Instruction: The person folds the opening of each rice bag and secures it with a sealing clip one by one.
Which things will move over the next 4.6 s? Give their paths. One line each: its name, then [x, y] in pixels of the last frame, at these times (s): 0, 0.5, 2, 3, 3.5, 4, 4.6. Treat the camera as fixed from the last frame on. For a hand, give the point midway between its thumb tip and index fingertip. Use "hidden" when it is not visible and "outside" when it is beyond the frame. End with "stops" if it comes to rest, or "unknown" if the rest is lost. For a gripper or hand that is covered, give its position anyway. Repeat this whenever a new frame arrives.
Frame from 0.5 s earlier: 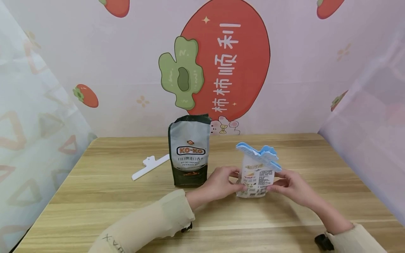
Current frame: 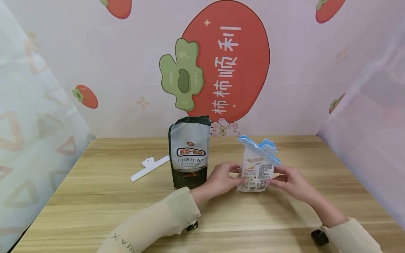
left hand: [248, 175] [249, 170] [243, 178] [190, 181] [161, 162] [167, 157] [173, 158]
right hand: [266, 175] [267, 170] [283, 173] [265, 173] [242, 167] [225, 164] [210, 161]

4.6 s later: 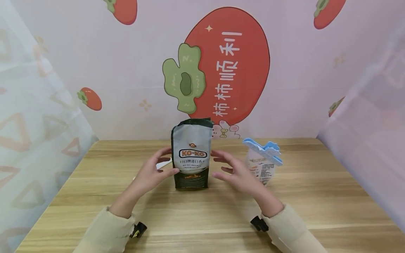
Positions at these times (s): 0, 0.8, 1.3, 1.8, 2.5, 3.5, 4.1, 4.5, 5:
green and pale blue KO-KO rice bag: [192, 155] [192, 155] [192, 155] [192, 160] [197, 165] [207, 178] [213, 187] [218, 193] [218, 193]
left hand: [175, 159] [178, 162] [178, 162] [179, 166] [185, 172] [191, 185] [197, 193] [200, 200] [201, 199]
right hand: [212, 162] [204, 161] [203, 161] [203, 163] [207, 170] [216, 182] [224, 193] [228, 199] [227, 196]

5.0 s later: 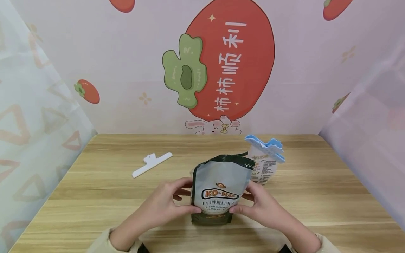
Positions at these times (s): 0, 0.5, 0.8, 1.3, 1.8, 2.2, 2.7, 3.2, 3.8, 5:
left hand: [201, 196] [199, 178] [199, 168] [208, 168] [208, 170] [206, 172] [207, 176] [207, 174] [210, 170] [210, 175]
right hand: [228, 194] [236, 172] [235, 157] [217, 165] [217, 164] [217, 165] [213, 170] [214, 167] [214, 167] [216, 171]

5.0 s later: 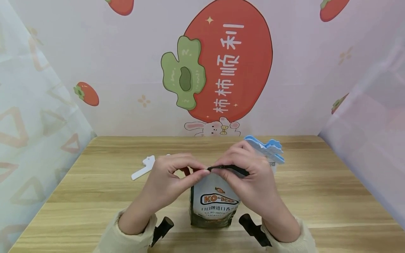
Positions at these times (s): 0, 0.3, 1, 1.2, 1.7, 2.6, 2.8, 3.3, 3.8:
left hand: [208, 175] [205, 177] [200, 180] [199, 181] [195, 182] [191, 186] [190, 186] [166, 177] [151, 158]

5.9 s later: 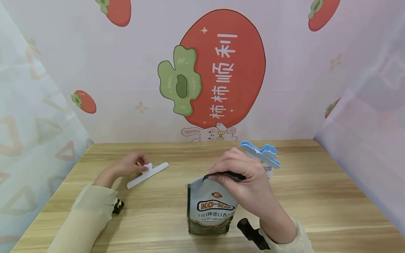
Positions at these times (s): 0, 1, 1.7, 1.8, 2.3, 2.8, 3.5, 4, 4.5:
white sealing clip: [148, 174] [153, 164] [159, 174] [159, 177] [167, 192] [168, 194] [172, 192] [173, 191] [175, 190]
left hand: [147, 169] [152, 161] [153, 168] [154, 172] [162, 190] [164, 195] [169, 196] stops

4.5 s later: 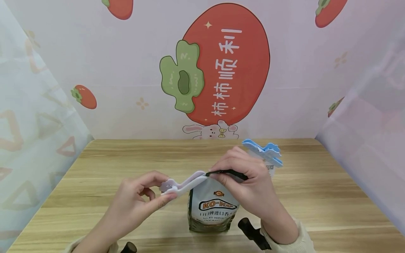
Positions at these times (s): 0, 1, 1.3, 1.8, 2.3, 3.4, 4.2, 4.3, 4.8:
white sealing clip: [179, 190] [184, 187] [185, 186] [190, 182] [199, 177] [207, 174] stops
left hand: [174, 194] [178, 191] [180, 188] [185, 184] [192, 180] [199, 174] [193, 181] [193, 183] [191, 202]
right hand: [212, 176] [232, 172] [231, 170] [231, 171] [230, 169] [230, 168] [236, 174] [237, 176] [240, 196]

